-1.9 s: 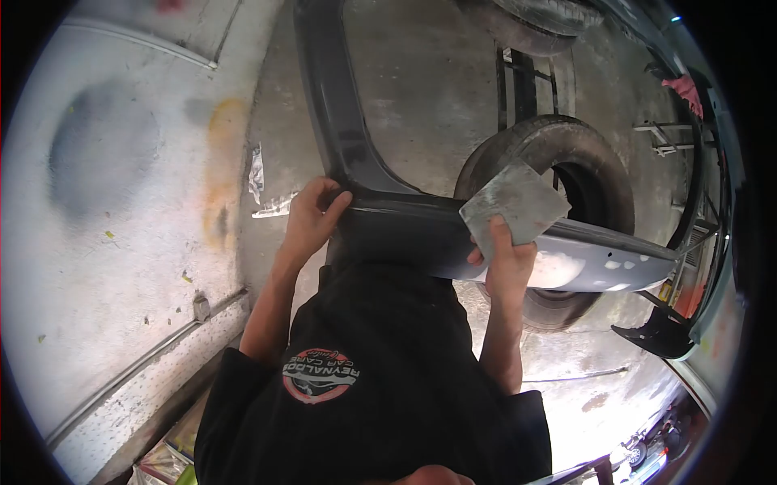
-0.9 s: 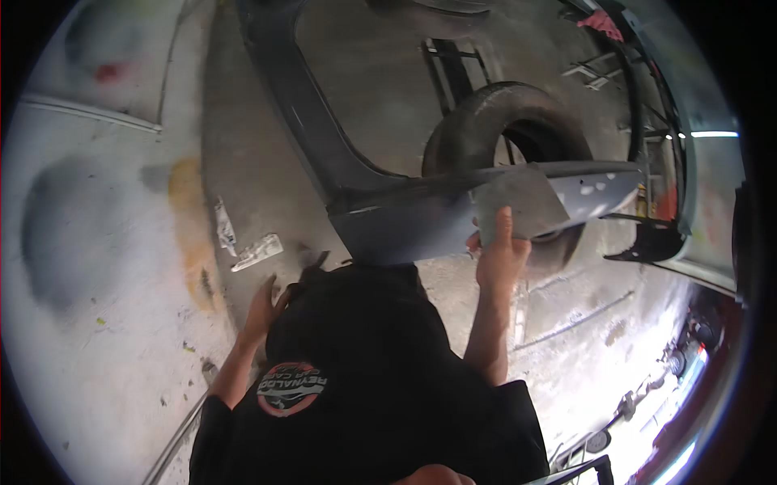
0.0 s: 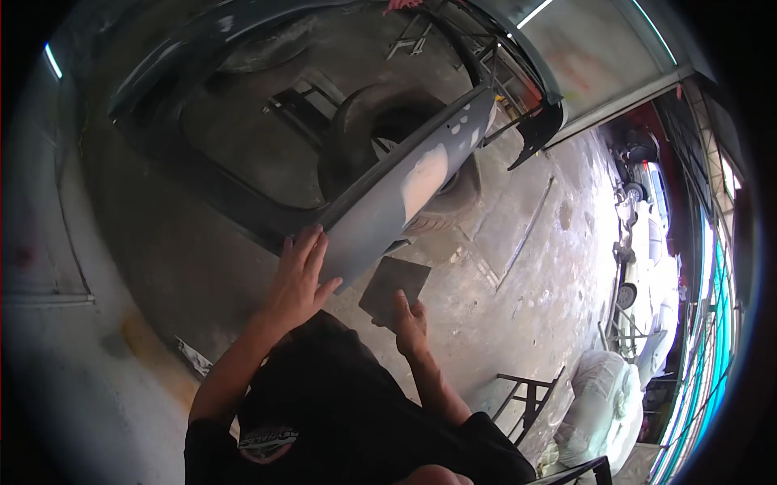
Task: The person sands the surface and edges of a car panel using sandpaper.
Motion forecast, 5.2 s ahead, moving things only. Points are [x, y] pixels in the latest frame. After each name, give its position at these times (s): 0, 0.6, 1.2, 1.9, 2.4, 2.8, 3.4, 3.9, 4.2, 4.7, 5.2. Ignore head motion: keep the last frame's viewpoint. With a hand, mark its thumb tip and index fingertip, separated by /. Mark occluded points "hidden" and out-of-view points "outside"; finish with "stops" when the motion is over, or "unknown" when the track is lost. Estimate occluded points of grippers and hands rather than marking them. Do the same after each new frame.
gray square sheet: [395, 291] [425, 292] [327, 313] [300, 346] [323, 313] [326, 296] [318, 295] [310, 291] [304, 289] [298, 287] [300, 282]
left hand: [339, 276]/[325, 232] [377, 280]/[387, 250] [274, 308]/[277, 282] [302, 277]/[298, 271] [309, 257]/[310, 227] [302, 269]/[304, 248] [296, 248]/[304, 240] [289, 249]/[273, 239] [288, 239]/[272, 231] [289, 237]/[269, 229] [284, 233]/[264, 230]
right hand: [399, 291]/[386, 295] [428, 296]/[431, 287] [330, 320]/[327, 309] [304, 345]/[306, 332] [332, 305]/[327, 298] [332, 293]/[330, 295] [327, 287]/[327, 287] [317, 281]/[323, 274] [311, 283]/[322, 276] [305, 281]/[310, 275] [308, 275]/[311, 269]

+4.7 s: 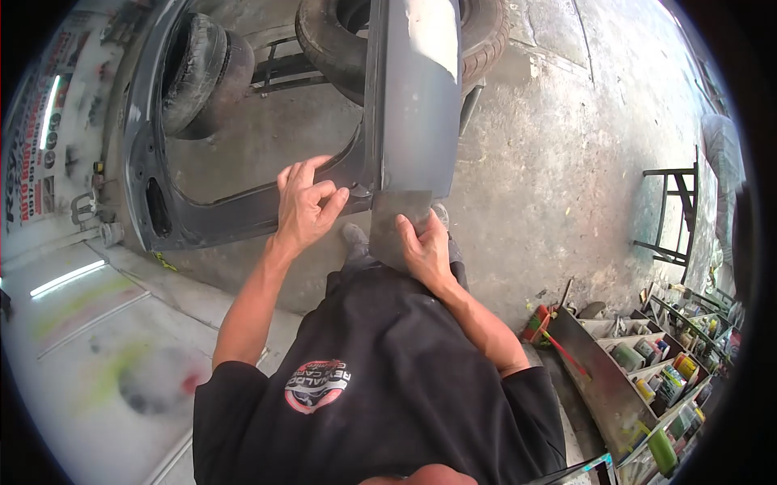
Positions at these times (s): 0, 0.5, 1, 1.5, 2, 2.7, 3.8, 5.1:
gray square sheet: [399, 227] [397, 221] [395, 213] [395, 220] [392, 221] [387, 193] [387, 224] [391, 229]
left hand: [349, 193]/[327, 201] [344, 192]/[323, 207] [335, 195]/[318, 208] [333, 191]/[315, 204] [329, 193]/[312, 205] [327, 196]/[309, 206] [336, 172]/[326, 191] [329, 168]/[317, 191]
right hand: [401, 217]/[403, 205] [398, 210]/[399, 200] [395, 199]/[396, 190] [397, 207]/[398, 196] [393, 208]/[392, 199] [387, 180]/[391, 174] [386, 213]/[387, 206] [392, 214]/[389, 207]

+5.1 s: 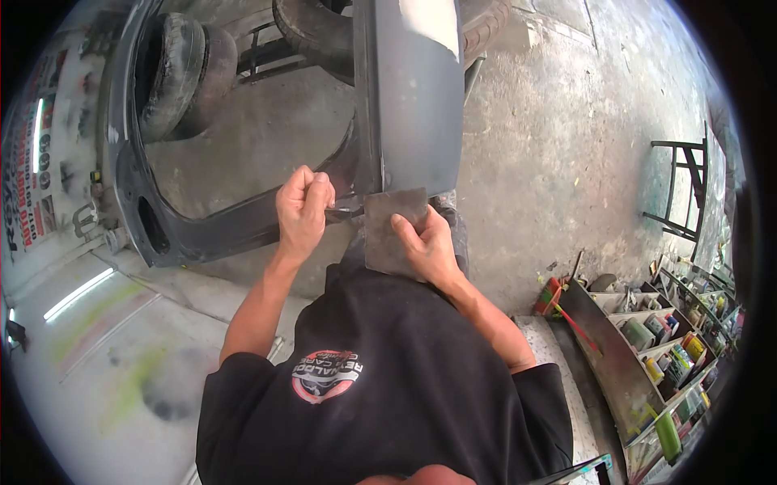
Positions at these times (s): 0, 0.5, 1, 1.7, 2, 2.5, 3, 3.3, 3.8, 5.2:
gray square sheet: [396, 230] [394, 208] [378, 200] [388, 194] [391, 193] [389, 192] [375, 192] [377, 191] [374, 194] [387, 193]
left hand: [323, 173]/[312, 199] [330, 188]/[319, 212] [322, 208]/[324, 233] [310, 202]/[318, 229] [306, 199]/[313, 229] [306, 198]/[313, 228] [303, 205]/[313, 232] [295, 209]/[305, 237] [296, 214]/[308, 244] [346, 219]/[339, 223]
right hand: [396, 215]/[393, 206] [397, 206]/[397, 196] [381, 198]/[380, 182] [386, 187]/[382, 174] [383, 187]/[380, 175] [382, 184]/[378, 173] [363, 187]/[363, 174] [374, 187]/[369, 172] [361, 187]/[355, 177] [375, 188]/[377, 174]

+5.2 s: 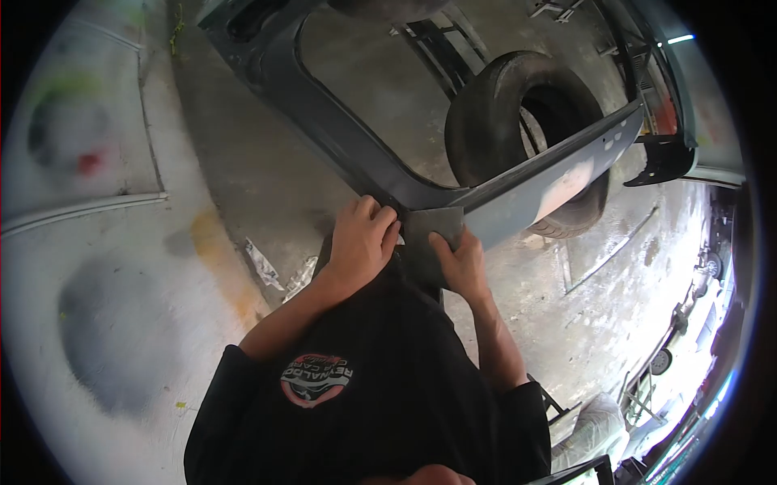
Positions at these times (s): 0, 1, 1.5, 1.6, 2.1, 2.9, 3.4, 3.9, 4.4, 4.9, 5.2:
gray square sheet: [432, 242] [429, 229] [421, 212] [414, 205] [425, 224] [398, 184] [423, 223] [396, 180] [426, 217] [410, 210] [402, 194]
left hand: [394, 223]/[391, 220] [392, 224]/[388, 222] [391, 227]/[385, 225] [392, 228]/[385, 226] [389, 225]/[384, 225] [379, 227]/[378, 228] [372, 224]/[373, 226] [356, 222]/[361, 222] [372, 212]/[366, 209] [366, 209]/[362, 208] [358, 209]/[357, 211]
right hand: [434, 233]/[439, 226] [426, 222]/[426, 206] [416, 206]/[418, 193] [410, 198]/[413, 187] [422, 213]/[423, 203] [398, 176]/[400, 166] [418, 213]/[419, 203] [397, 173]/[400, 162] [424, 211]/[425, 202] [409, 199]/[406, 190] [398, 184]/[397, 176]

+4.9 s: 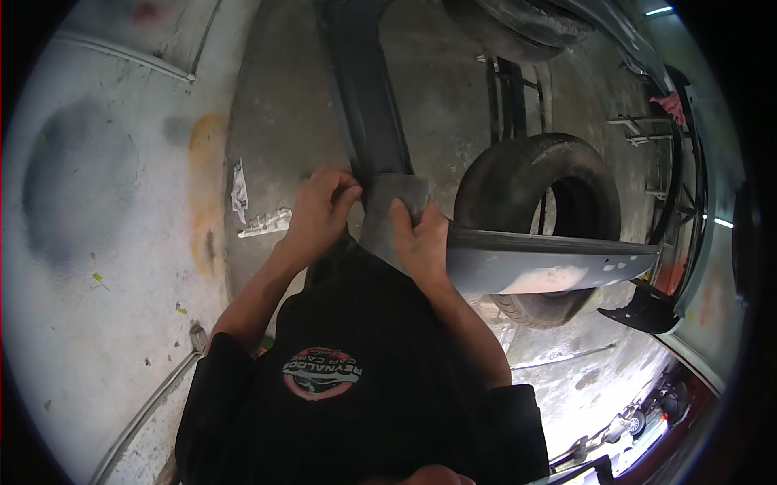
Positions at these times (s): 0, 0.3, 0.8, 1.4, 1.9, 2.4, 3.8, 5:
gray square sheet: [395, 215] [396, 195] [393, 160] [391, 195] [394, 164] [393, 199] [394, 164] [394, 170]
thin black rubber strip: [361, 194] [354, 185] [351, 179] [346, 178] [343, 167] [349, 169] [347, 159] [344, 155]
left hand: [354, 190]/[351, 186] [347, 185]/[345, 187] [338, 174]/[344, 179] [329, 169]/[337, 177] [326, 165]/[330, 165] [345, 161]/[340, 159] [337, 153]/[343, 154] [341, 141]/[334, 139]
right hand: [399, 203]/[402, 194] [398, 184]/[401, 176] [401, 152]/[407, 146] [393, 182]/[397, 176] [398, 154]/[403, 145] [394, 188]/[397, 182] [395, 151]/[400, 144] [392, 154]/[399, 146]

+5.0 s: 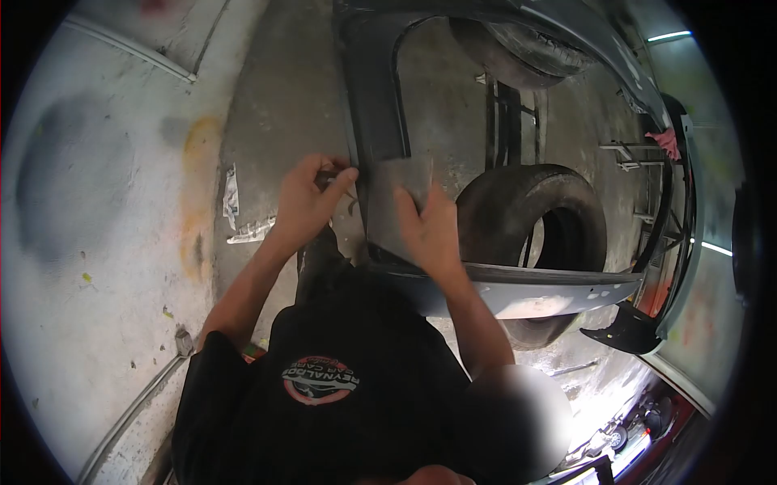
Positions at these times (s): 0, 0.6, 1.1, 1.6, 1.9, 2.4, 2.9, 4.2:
gray square sheet: [399, 204] [385, 204] [395, 175] [393, 217] [392, 208] [384, 192] [388, 152] [388, 136]
thin black rubber strip: [351, 184] [344, 173] [347, 169] [346, 186] [342, 180] [341, 177] [343, 158] [331, 142]
left hand: [349, 170]/[341, 167] [330, 157]/[327, 173] [328, 152]/[324, 162] [351, 175]/[342, 164] [347, 166]/[342, 161] [334, 157]/[338, 162] [327, 150]/[330, 153] [313, 129]/[324, 142]
right hand: [399, 189]/[406, 181] [387, 188]/[390, 189] [396, 162]/[405, 164] [391, 206]/[398, 206] [390, 196]/[396, 194] [387, 177]/[390, 174] [390, 134]/[396, 135] [389, 118]/[396, 121]

